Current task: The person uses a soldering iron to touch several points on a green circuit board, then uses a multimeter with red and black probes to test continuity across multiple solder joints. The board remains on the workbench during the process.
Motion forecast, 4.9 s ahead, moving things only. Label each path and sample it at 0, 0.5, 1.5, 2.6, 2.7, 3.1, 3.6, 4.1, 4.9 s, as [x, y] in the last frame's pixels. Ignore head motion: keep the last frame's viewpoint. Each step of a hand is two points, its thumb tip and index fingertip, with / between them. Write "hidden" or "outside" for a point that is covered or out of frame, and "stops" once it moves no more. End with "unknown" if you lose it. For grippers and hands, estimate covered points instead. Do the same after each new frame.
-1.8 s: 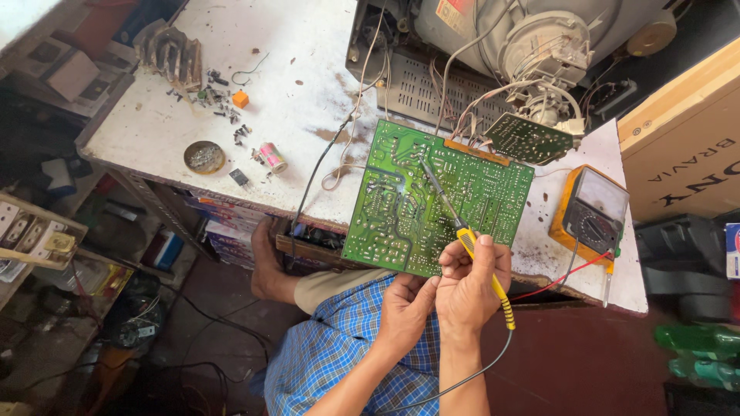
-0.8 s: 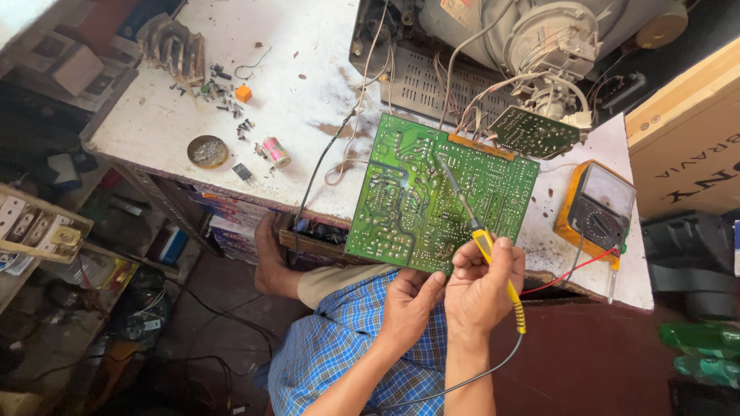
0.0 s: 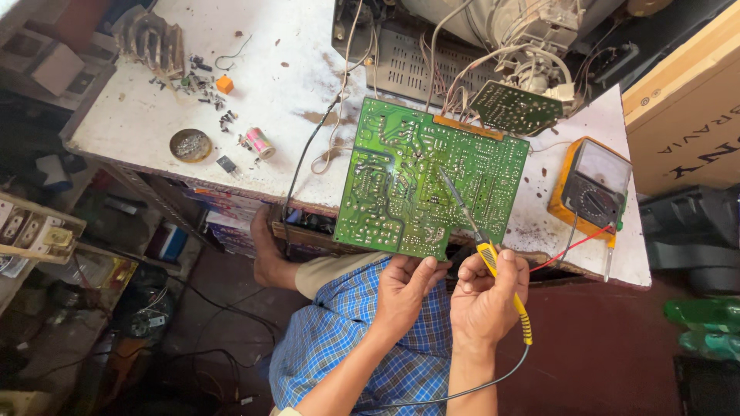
yellow soldering iron: [488, 254] [488, 267] [508, 290] [533, 294] [541, 302] [497, 324] [485, 315] stops
left hand: [429, 261]/[432, 250] [429, 261]/[433, 250] [428, 260]/[433, 251] [341, 270]/[343, 288] [324, 256]/[327, 278] [321, 162]/[321, 154] [327, 130]/[350, 120] [348, 149]/[359, 133] [350, 153]/[351, 166]
right hand: [512, 253]/[498, 258] [511, 264]/[498, 273] [530, 287]/[515, 290] [553, 302]/[537, 297] [559, 307]/[541, 306] [518, 321]/[501, 321] [503, 308]/[489, 307] stops

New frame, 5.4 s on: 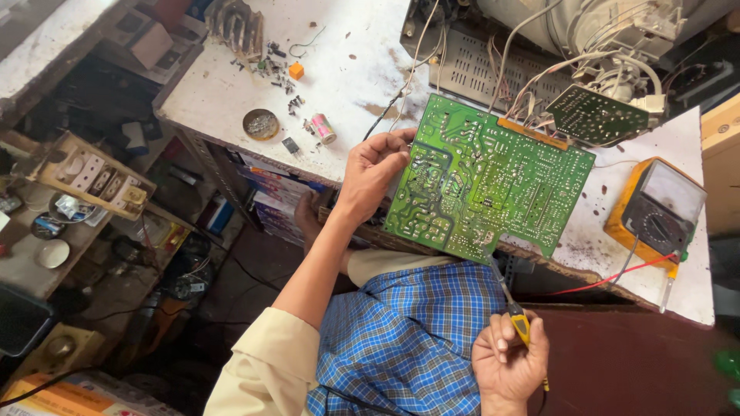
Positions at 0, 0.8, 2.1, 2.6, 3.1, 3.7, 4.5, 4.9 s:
yellow soldering iron: [520, 325] [464, 231] [462, 230] [460, 231] [462, 230] [462, 232] [591, 327] [587, 330]
left hand: [404, 158]/[407, 156] [390, 154]/[406, 157] stops
right hand: [543, 324]/[523, 317] [466, 237]/[470, 226] [463, 231]/[467, 224] [463, 233]/[466, 227] [466, 231]/[467, 226] [466, 232]/[468, 230] [611, 327]/[590, 325] [609, 334]/[584, 329]

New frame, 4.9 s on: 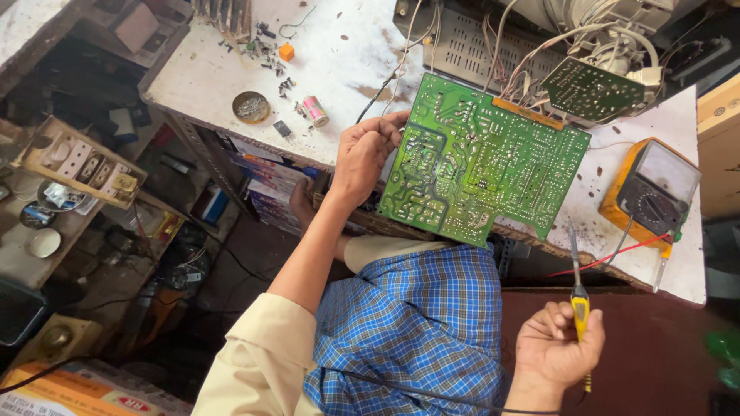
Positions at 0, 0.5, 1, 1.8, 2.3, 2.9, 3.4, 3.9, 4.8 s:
yellow soldering iron: [580, 310] [505, 306] stops
left hand: [382, 138]/[395, 144] [382, 137]/[396, 142] [382, 137]/[392, 143] [381, 135]/[390, 143] [381, 132]/[391, 140] [381, 137]/[403, 122] [378, 144]/[398, 129] [376, 146]/[395, 130] [375, 148]/[391, 142]
right hand: [603, 313]/[578, 309] [527, 303]/[514, 304] [527, 303]/[509, 297] [530, 302]/[509, 297] [528, 303]/[509, 298] stops

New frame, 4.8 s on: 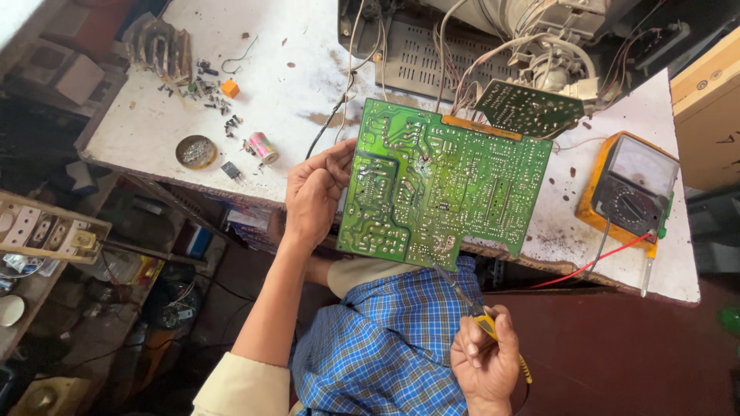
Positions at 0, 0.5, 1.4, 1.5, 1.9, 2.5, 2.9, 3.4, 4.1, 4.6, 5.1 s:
yellow soldering iron: [487, 325] [466, 314] [487, 320] [487, 320] [488, 322] [487, 322] [486, 322] [488, 324] [489, 325] stops
left hand: [334, 176]/[348, 169] [334, 179]/[344, 177] [345, 167]/[350, 163] [351, 166]/[352, 158] [350, 164]/[343, 150] [350, 165]/[349, 155] [354, 165]/[350, 152] [352, 168]/[332, 148] [351, 166]/[343, 150] [348, 168]/[343, 158] [346, 169]/[335, 148]
right hand: [507, 319]/[490, 316] [486, 310]/[471, 303] [508, 318]/[492, 312] [509, 319]/[493, 312] [507, 319]/[491, 314] [506, 318]/[490, 314] [506, 320]/[491, 315] stops

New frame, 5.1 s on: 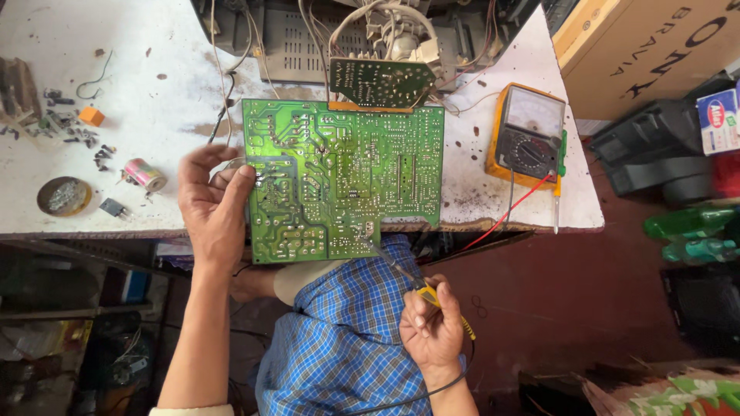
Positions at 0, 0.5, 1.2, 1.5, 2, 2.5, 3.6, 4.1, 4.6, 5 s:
yellow soldering iron: [429, 295] [435, 296] [391, 307] [210, 348] outside outside outside stops
red multimeter probe: hidden hidden hidden hidden hidden hidden hidden hidden [479, 347] [503, 334]
left hand: [246, 173]/[230, 153] [248, 171]/[238, 163] [248, 249]/[236, 232] [259, 397]/[234, 355] outside outside [254, 332]/[248, 315] [240, 362]/[233, 345] [262, 352]/[258, 334] [298, 363]/[292, 342]
right hand: [447, 287]/[433, 285] [449, 288]/[435, 284] [390, 319]/[391, 298] [211, 398]/[210, 350] [317, 341]/[317, 330] [425, 310]/[425, 302] [465, 255]/[475, 244] [439, 271]/[441, 270] [459, 340]/[459, 347] [478, 333]/[466, 334]

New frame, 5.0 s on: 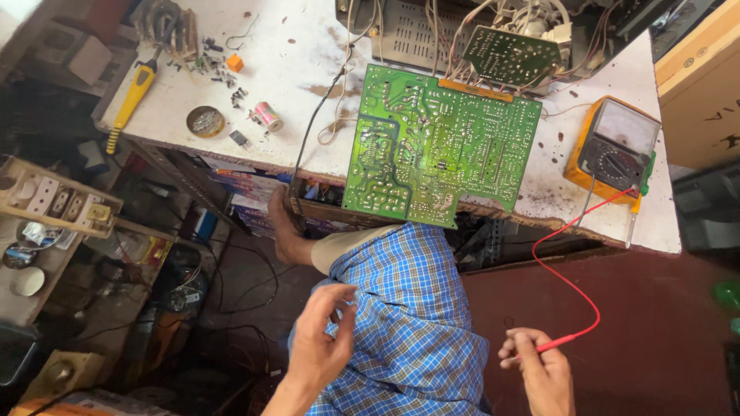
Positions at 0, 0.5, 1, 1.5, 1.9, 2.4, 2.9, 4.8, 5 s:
red multimeter probe: [546, 346] [421, 302] [379, 284] [386, 277] [419, 306] [421, 301] [400, 318] [390, 236] [390, 233]
left hand: [355, 311]/[355, 291] [367, 330]/[377, 291] [351, 304]/[366, 272] [377, 286]/[384, 263] [409, 313]/[415, 292] [416, 308]/[421, 293] [409, 317]/[413, 298] [401, 227]/[395, 222] [410, 226]/[407, 221]
right hand: [520, 339]/[506, 338] [396, 300]/[401, 291] [412, 299]/[414, 291] [516, 268]/[539, 255] [496, 273]/[527, 256] [491, 317]/[487, 319] [563, 382]/[566, 387] [496, 214]/[503, 208] [503, 225]/[512, 213]

